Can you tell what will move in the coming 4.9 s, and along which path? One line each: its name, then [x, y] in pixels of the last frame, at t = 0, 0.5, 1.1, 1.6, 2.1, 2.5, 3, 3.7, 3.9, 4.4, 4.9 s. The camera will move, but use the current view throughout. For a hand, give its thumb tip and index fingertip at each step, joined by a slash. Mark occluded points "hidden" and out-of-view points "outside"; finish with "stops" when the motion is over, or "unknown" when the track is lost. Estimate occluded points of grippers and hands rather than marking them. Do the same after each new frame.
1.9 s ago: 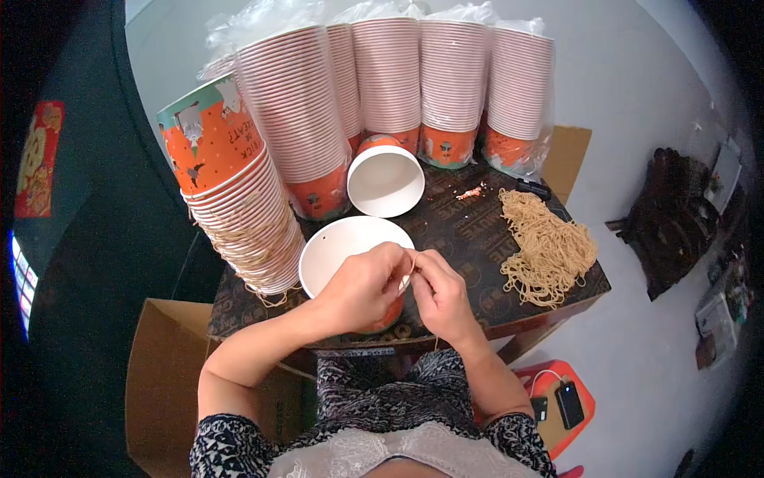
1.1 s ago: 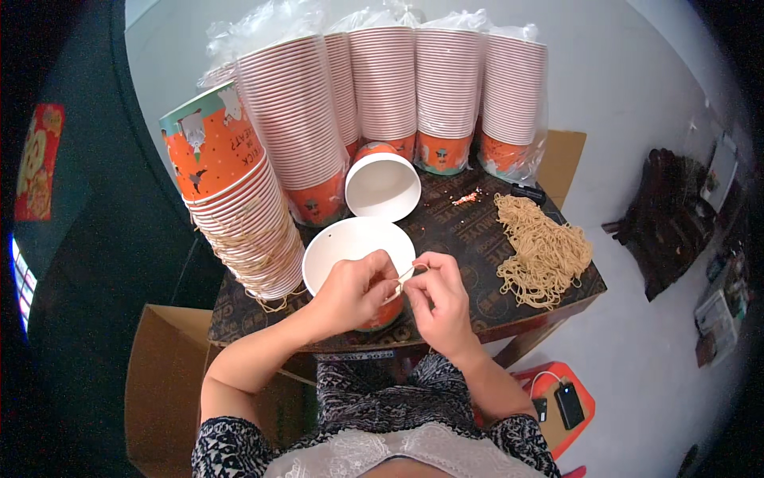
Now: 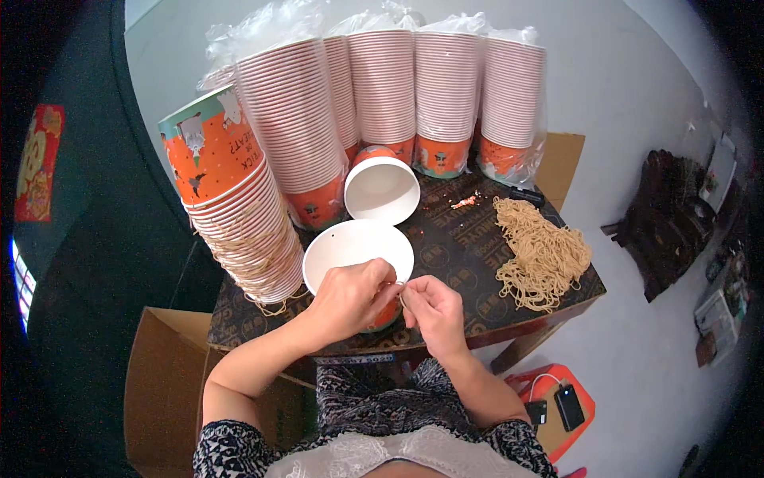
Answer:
orange Halloween paper bucket: [357, 263] [359, 261] [354, 261] [350, 265] [348, 271] [379, 275] [380, 275] [375, 264] stops
piece of tan twine: [402, 290] [397, 292] [401, 300] [398, 297] [418, 315] [452, 283] [443, 285] [448, 275] [442, 284] [441, 302] [422, 288]
left hand: [396, 289]/[388, 281] [390, 288]/[383, 280] [393, 299]/[388, 291] [387, 296]/[387, 289] [372, 287]/[367, 288] [313, 254]/[337, 243] [380, 318]/[367, 311] [378, 334]/[380, 327] [402, 349]/[394, 341] [398, 344]/[393, 350] [400, 331]/[391, 341]
right hand: [406, 290]/[402, 295] [403, 294]/[397, 299] [407, 291]/[397, 300] [400, 308]/[401, 291] [432, 318]/[430, 317] [461, 287]/[459, 290] [454, 293]/[447, 300] [464, 286]/[455, 298] [460, 294]/[451, 311] [460, 332]/[468, 305] [412, 345]/[414, 342]

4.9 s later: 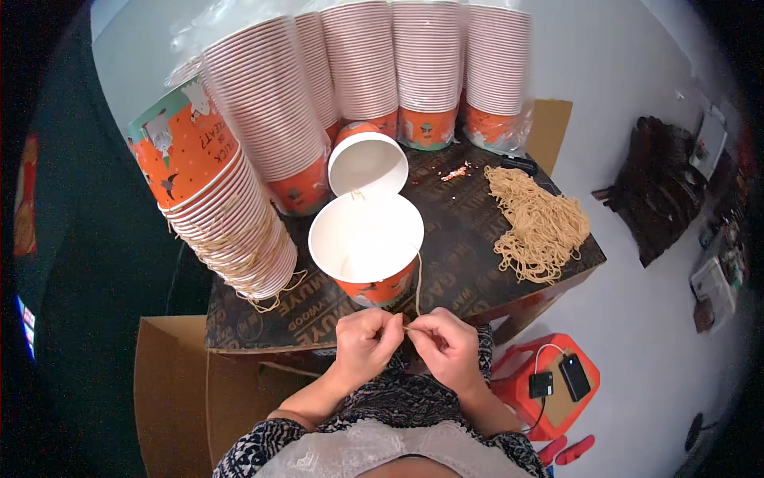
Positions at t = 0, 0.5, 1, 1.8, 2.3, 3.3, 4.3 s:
piece of tan twine: [419, 269] [426, 255] [419, 239] stops
left hand: [400, 316]/[392, 328] [339, 287]/[339, 263] [358, 302]/[348, 287] [369, 272]/[375, 249] [391, 282]/[391, 282] [397, 274]/[389, 278] [407, 276]/[408, 274]
right hand: [414, 330]/[415, 327] [423, 304]/[427, 305] [416, 299]/[420, 293] [411, 287]/[414, 284] [408, 288]/[412, 282] [408, 292]/[414, 285] [441, 254]/[434, 240]

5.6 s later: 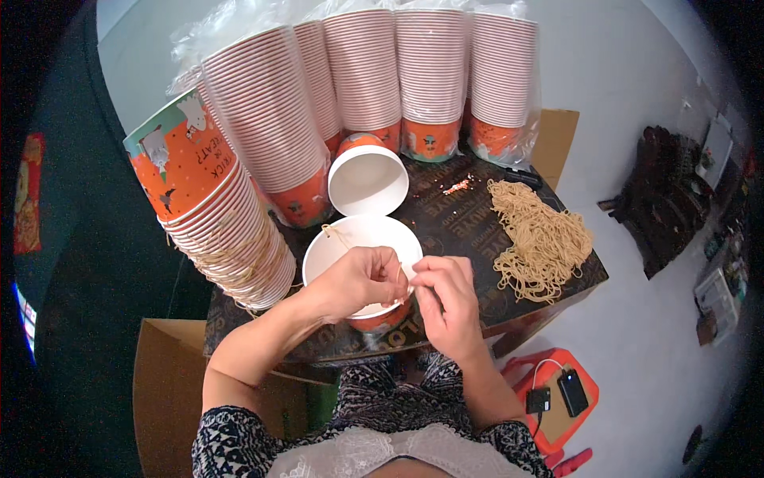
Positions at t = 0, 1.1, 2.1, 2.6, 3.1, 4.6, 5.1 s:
piece of tan twine: [401, 272] [406, 284] [404, 287] [400, 294] [394, 289] stops
left hand: [402, 296]/[396, 288] [396, 290]/[386, 283] [400, 289]/[390, 284] [392, 280]/[385, 279] [384, 296]/[377, 289] [385, 307]/[387, 305] [390, 316]/[394, 309]
right hand: [416, 289]/[416, 280] [419, 283]/[423, 278] [415, 291]/[420, 284] [418, 303]/[423, 299] [405, 297]/[410, 293] [402, 311]/[402, 307] [408, 312]/[404, 311]

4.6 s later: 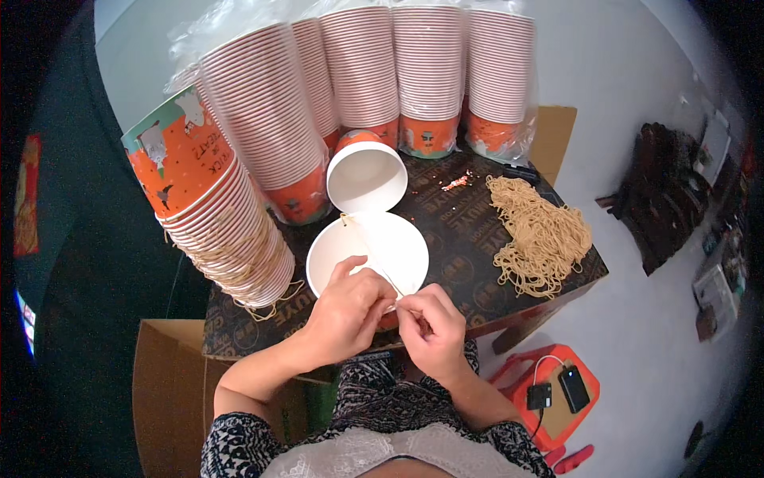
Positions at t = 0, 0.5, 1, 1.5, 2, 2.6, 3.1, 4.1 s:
orange Halloween paper bucket: [369, 263] [373, 262] [375, 265] [377, 270] [227, 296] [63, 136] [151, 74] [166, 122]
piece of tan twine: [392, 284] [392, 279] [421, 271] [422, 257] hidden hidden hidden hidden
left hand: [385, 303]/[388, 300] [391, 312]/[395, 304] [377, 307]/[375, 307] [335, 326]/[348, 306] [185, 360]/[190, 357] [72, 225]/[73, 214] [136, 126]/[142, 126] [150, 101]/[105, 106]
right hand: [403, 307]/[403, 302] [409, 307]/[405, 307] [435, 294]/[437, 297] [441, 280]/[438, 277] [481, 260]/[475, 253] [454, 272]/[447, 269] [450, 276]/[445, 274] [449, 279]/[443, 277]

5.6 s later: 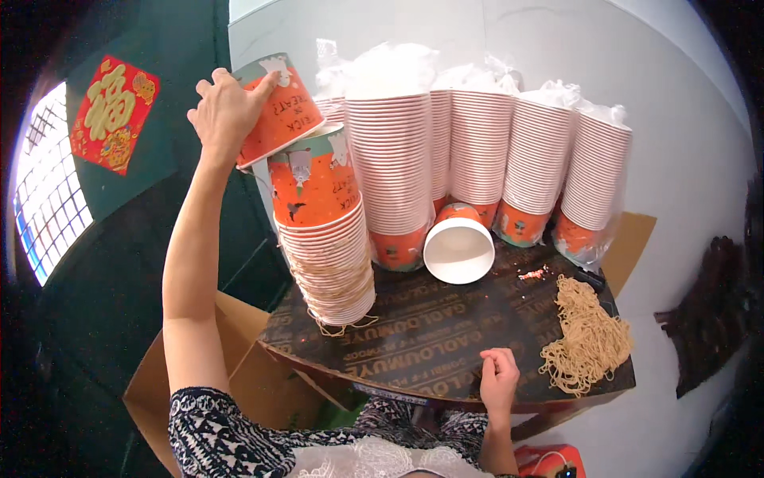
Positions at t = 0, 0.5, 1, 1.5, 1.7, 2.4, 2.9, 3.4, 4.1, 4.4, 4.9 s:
orange Halloween paper bucket: [275, 110] [319, 169] [312, 172] stops
orange Halloween paper bucket: [458, 251] [458, 251] [458, 251] [460, 251] [464, 253] [459, 269] [473, 273] [550, 258] [515, 269] [492, 298] [434, 307]
short stack of orange paper buckets: [458, 227] [458, 227] [458, 227] [459, 226] [463, 226] [457, 234] [458, 237] [479, 258] [474, 231] stops
left hand: [274, 75]/[225, 82] [328, 156]/[285, 129] [400, 288]/[404, 262] [436, 276]/[421, 252] [439, 283]/[425, 253] [427, 279]/[418, 279] [428, 276]/[423, 258] [447, 240]/[447, 222] [448, 224]/[443, 216] [447, 265]/[464, 237] [416, 337]/[419, 330]
right hand: [489, 358]/[486, 355] [487, 360]/[484, 357] [479, 354]/[477, 350] [486, 277]/[496, 267] [488, 276]/[498, 267] [493, 281]/[498, 283] [507, 281]/[504, 282] [582, 276]/[576, 263] [556, 277]/[550, 284] [530, 287]/[525, 293] [542, 267]/[535, 276]

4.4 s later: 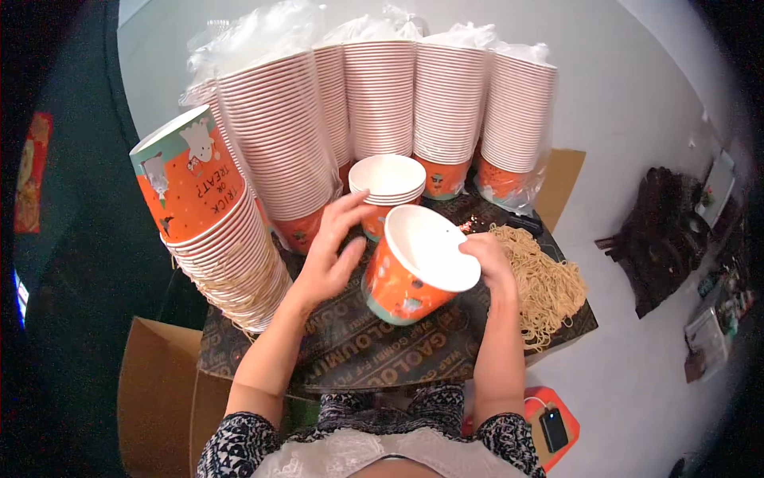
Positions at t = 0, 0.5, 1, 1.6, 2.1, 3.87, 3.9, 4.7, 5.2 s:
orange Halloween paper bucket: [420, 263] [356, 294] stops
piece of tan twine: hidden hidden hidden hidden [486, 277] [467, 305] [468, 304] [468, 276] [467, 315]
left hand: [358, 245]/[370, 211] [345, 334]/[345, 327] [346, 355]/[344, 325] [316, 359]/[320, 351] [325, 369]/[333, 366] [344, 373]/[348, 377] [344, 372]/[349, 377] [370, 372]/[377, 365] [408, 376]/[409, 351]
right hand: [460, 246]/[455, 253] [469, 222]/[463, 232] [540, 240]/[537, 243] [518, 266]/[518, 264] [488, 281]/[489, 282] [504, 261]/[500, 258] [502, 257]/[499, 255] [464, 305]/[460, 303] [413, 372]/[405, 370]

